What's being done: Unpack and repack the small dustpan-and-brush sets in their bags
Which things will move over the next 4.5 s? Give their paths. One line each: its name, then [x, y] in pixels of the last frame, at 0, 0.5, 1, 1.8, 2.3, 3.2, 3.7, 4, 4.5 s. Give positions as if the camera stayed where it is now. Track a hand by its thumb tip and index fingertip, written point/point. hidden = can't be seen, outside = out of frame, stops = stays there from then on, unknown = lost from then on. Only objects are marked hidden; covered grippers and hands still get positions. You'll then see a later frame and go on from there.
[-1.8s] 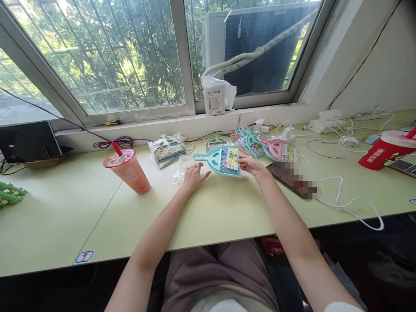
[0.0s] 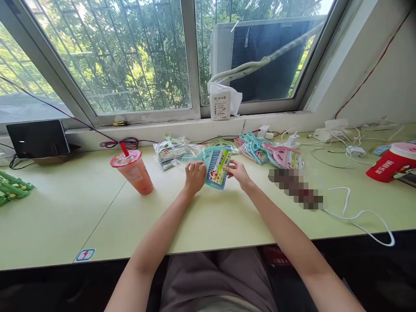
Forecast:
teal dustpan-and-brush set with label: [213, 165] [215, 159] [214, 160] [214, 158] [208, 168] [214, 162] [219, 157] [216, 159] [215, 159]
clear plastic bag: [190, 157] [179, 148] [186, 151] [183, 154] [183, 157] [199, 153] [209, 147] [210, 151] [212, 151]
left hand: [204, 170]/[207, 170] [179, 160]/[162, 162] [191, 159]/[183, 152] [187, 161]/[188, 162] [190, 162]/[190, 169] [184, 152]/[186, 152] [161, 155]/[177, 154] [198, 160]/[197, 155] [215, 169]/[213, 164]
right hand: [221, 167]/[225, 164] [226, 163]/[228, 161] [224, 163]/[227, 161] [229, 162]/[228, 158] [220, 166]/[219, 162] [225, 162]/[225, 159] [229, 161]/[230, 160] [227, 163]/[229, 161] [225, 163]/[228, 162]

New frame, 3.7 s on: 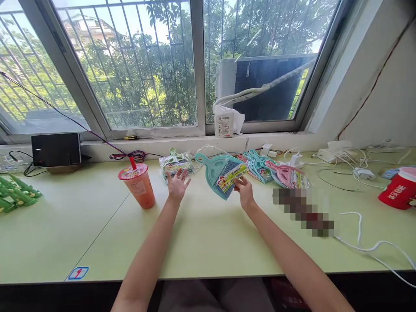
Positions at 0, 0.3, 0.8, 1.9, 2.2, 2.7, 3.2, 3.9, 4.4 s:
clear plastic bag: [213, 165] [214, 168] [216, 169] [222, 172] [221, 174] [220, 171] [224, 170] [226, 170] [222, 174]
left hand: [167, 169]/[182, 169] [202, 175]/[201, 170] [218, 185]/[216, 180] [225, 194]/[220, 185] [224, 192]/[219, 185] [222, 188]/[217, 182] [221, 185]/[224, 181] [225, 185]/[222, 183] [222, 186]/[212, 179]

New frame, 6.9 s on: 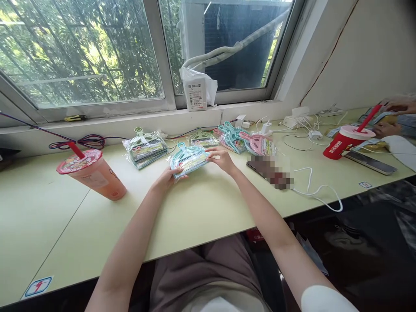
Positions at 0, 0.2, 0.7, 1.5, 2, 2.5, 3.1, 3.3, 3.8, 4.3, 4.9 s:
teal dustpan-and-brush set with label: [188, 159] [192, 159] [192, 156] [195, 152] [191, 154] [191, 154] [189, 154] [184, 156] [139, 138] [142, 144] [142, 144]
clear plastic bag: [188, 159] [192, 160] [192, 156] [195, 152] [191, 154] [191, 154] [189, 154] [184, 156] [139, 138] [142, 144] [142, 144]
left hand: [184, 170]/[184, 165] [188, 172]/[187, 166] [191, 173]/[190, 164] [187, 162]/[188, 160] [183, 165]/[180, 160] [193, 167]/[180, 161] [180, 163]/[177, 159] [174, 164]/[171, 159] [129, 150]/[123, 151] [131, 151]/[128, 150] [157, 151]/[156, 143]
right hand: [205, 159]/[206, 160] [207, 155]/[206, 157] [209, 154]/[209, 147] [207, 155]/[208, 154] [205, 158]/[204, 155] [199, 162]/[206, 154] [202, 157]/[202, 153] [200, 160]/[198, 155] [197, 163]/[196, 163] [199, 167]/[195, 167] [197, 158]/[193, 150]

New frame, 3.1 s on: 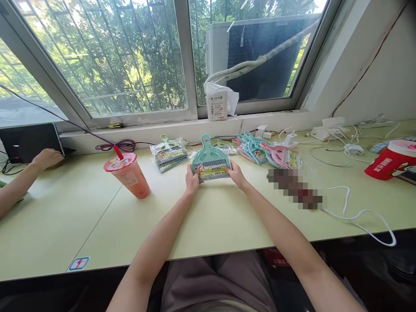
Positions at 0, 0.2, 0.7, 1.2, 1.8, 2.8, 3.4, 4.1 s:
teal dustpan-and-brush set with label: [211, 161] [205, 163] [170, 142] [171, 162] stops
clear plastic bag: [211, 161] [205, 163] [170, 142] [171, 164] stops
green dustpan: [222, 147] [222, 147] [222, 147] [222, 147] [222, 147] [211, 170] [211, 170] [199, 160]
green brush with gray bristles: [223, 148] [223, 148] [223, 148] [223, 148] [223, 148] [212, 173] [211, 171] [202, 161]
colorful paper label card: [224, 150] [224, 150] [224, 150] [224, 150] [224, 150] [211, 177] [210, 176] [207, 167]
clear plastic bag: [222, 147] [222, 147] [222, 147] [222, 147] [222, 147] [211, 170] [211, 169] [198, 159]
left hand: [199, 168]/[196, 165] [193, 169]/[191, 164] [156, 154]/[151, 154] [157, 154]/[154, 154] [179, 156]/[178, 148] [173, 156]/[172, 150] [191, 162]/[192, 170] [197, 172]/[195, 165]
right hand: [221, 165]/[220, 161] [218, 167]/[217, 162] [216, 170]/[214, 170] [217, 174]/[213, 173] [215, 165]/[212, 156] [210, 187]/[206, 175] [210, 183]/[206, 183] [215, 174]/[214, 176]

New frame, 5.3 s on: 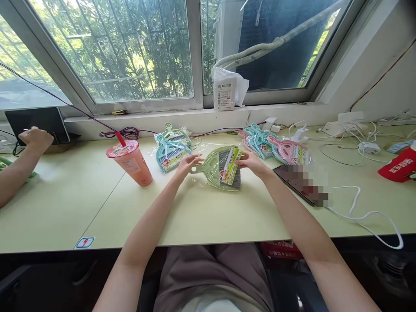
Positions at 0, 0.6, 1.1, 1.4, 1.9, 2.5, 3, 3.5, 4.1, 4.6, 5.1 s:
green dustpan: [220, 168] [233, 149] [230, 151] [228, 154] [207, 157] [222, 162] [197, 152] [209, 174] [195, 179] stops
green brush with gray bristles: [224, 168] [237, 151] [233, 153] [231, 155] [210, 160] [223, 162] [228, 161] [242, 176] [248, 175] stops
colorful paper label card: [230, 166] [242, 152] [238, 154] [236, 156] [235, 165] [243, 163] stops
clear plastic bag: [211, 169] [174, 141] [171, 145] [174, 147] [166, 144] stops
left hand: [199, 157]/[200, 154] [163, 148]/[161, 148] [162, 153]/[145, 150] [194, 156]/[195, 156] [199, 158]/[197, 155] [219, 175]/[218, 163] [183, 151]/[186, 157] [193, 162]/[194, 166] [175, 162]/[179, 157] [175, 164]/[178, 153] [182, 166]/[181, 159]
right hand: [232, 162]/[232, 157] [246, 152]/[250, 148] [243, 154]/[247, 148] [241, 155]/[244, 150] [236, 162]/[236, 152] [219, 162]/[219, 160] [229, 152]/[231, 154] [243, 164]/[246, 164] [204, 172]/[203, 173] [184, 160]/[178, 160] [187, 161]/[179, 156]

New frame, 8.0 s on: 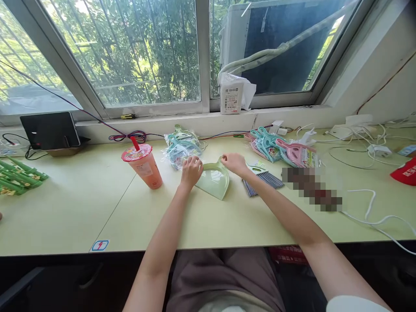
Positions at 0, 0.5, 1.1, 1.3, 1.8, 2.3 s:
green dustpan: [214, 180] [217, 180] [216, 192] [219, 179] [235, 182] [231, 182]
green brush with gray bristles: [263, 180] [255, 179] [250, 183] [251, 180] [236, 184] [231, 182]
clear plastic bag: [180, 159] [187, 168] stops
left hand: [201, 164]/[201, 164] [207, 172]/[211, 170] [213, 172]/[213, 172] [209, 162]/[209, 161] [229, 171]/[229, 168] [226, 165]/[225, 170]
right hand: [223, 160]/[222, 161] [255, 169]/[255, 167] [246, 167]/[243, 165] [248, 163]/[243, 158] [235, 165]/[235, 164] [228, 167]/[232, 171]

